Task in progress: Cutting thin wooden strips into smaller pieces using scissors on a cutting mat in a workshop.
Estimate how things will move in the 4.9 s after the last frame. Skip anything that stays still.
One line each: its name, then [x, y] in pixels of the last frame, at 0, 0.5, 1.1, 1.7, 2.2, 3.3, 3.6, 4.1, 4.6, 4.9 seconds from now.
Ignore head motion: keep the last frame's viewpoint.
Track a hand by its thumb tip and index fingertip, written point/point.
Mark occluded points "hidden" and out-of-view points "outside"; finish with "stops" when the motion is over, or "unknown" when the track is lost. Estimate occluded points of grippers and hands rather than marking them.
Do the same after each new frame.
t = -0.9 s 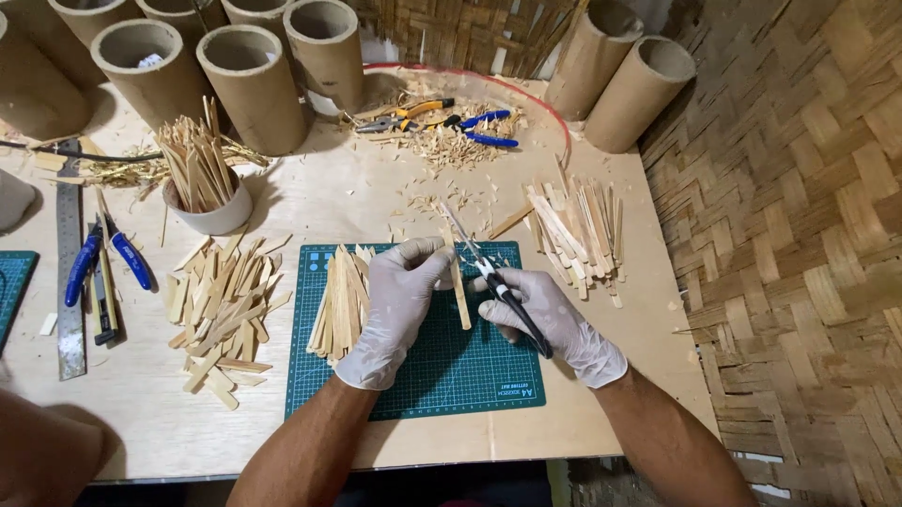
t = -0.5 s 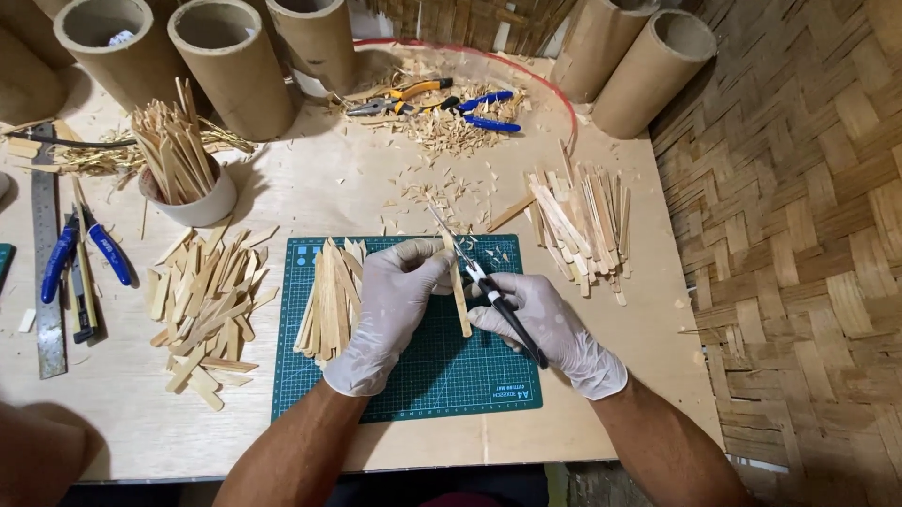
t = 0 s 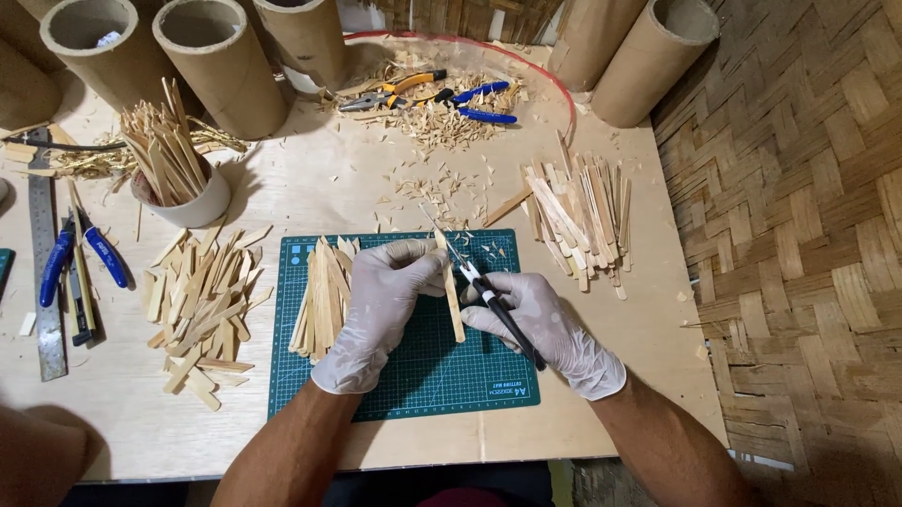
black and white scissors: [483, 289] [484, 281] [488, 286] [479, 290] [479, 290] [592, 216] [669, 190] [654, 195] [629, 191] [619, 189]
flat wooden strip: [450, 286] [441, 278] [442, 281] [442, 284] [443, 290] [373, 295] [367, 287] stops
left hand: [452, 256]/[449, 251] [437, 243]/[437, 243] [440, 241]/[435, 237] [449, 245]/[441, 238] [450, 247]/[441, 239] [345, 252]/[334, 243] [375, 241]/[364, 220] [534, 257]/[532, 250] [526, 200]/[521, 203] [540, 187]/[533, 189]
right hand: [463, 318]/[463, 299] [465, 312]/[465, 291] [465, 318]/[469, 288] [462, 325]/[462, 299] [462, 323]/[463, 307] [560, 240]/[576, 214] [628, 213]/[657, 184] [625, 233]/[654, 185] [611, 217]/[630, 184] [609, 216]/[628, 174]

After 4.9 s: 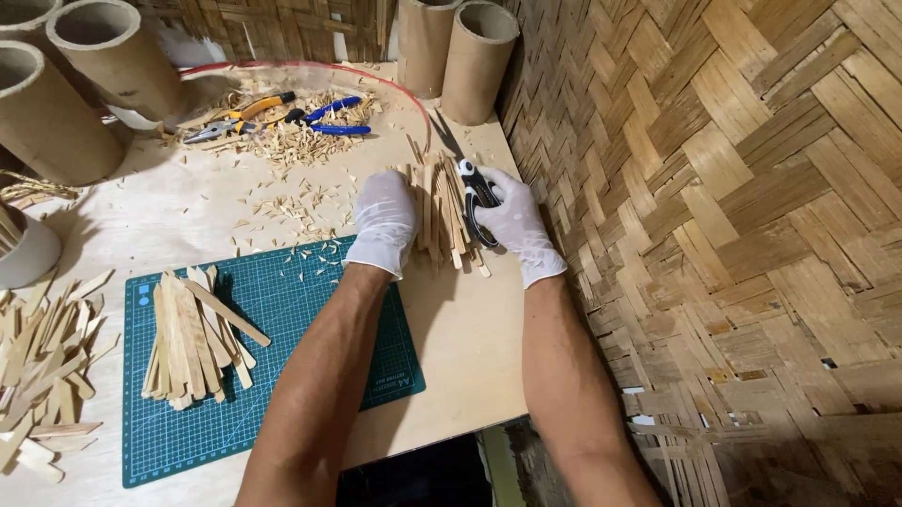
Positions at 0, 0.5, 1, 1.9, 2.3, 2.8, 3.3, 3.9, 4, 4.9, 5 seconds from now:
black and white scissors: [469, 180] [496, 166] [484, 185] [449, 197] [380, 237] [374, 265] [381, 247] [374, 254] [373, 262] [362, 264] [360, 264]
flat wooden strip: hidden hidden hidden hidden [340, 249] [317, 249] [318, 246] [313, 261] [314, 263] [329, 270] [328, 269]
left hand: [408, 191]/[403, 195] [430, 190]/[423, 185] [453, 210]/[449, 210] [409, 225]/[400, 201] [352, 235]/[346, 241] [313, 236]/[310, 236] [302, 237]/[308, 234] [314, 238]/[304, 222] [315, 240]/[304, 221] [331, 246]/[316, 227] [329, 244]/[314, 226]
right hand: [466, 205]/[475, 166] [478, 186]/[495, 159] [478, 192]/[484, 174] [431, 233]/[436, 193] [360, 279]/[368, 227] [356, 279]/[363, 230] [357, 273]/[370, 228] [357, 288]/[358, 251] [356, 294]/[358, 257] [350, 302]/[351, 271] [351, 301]/[350, 272]

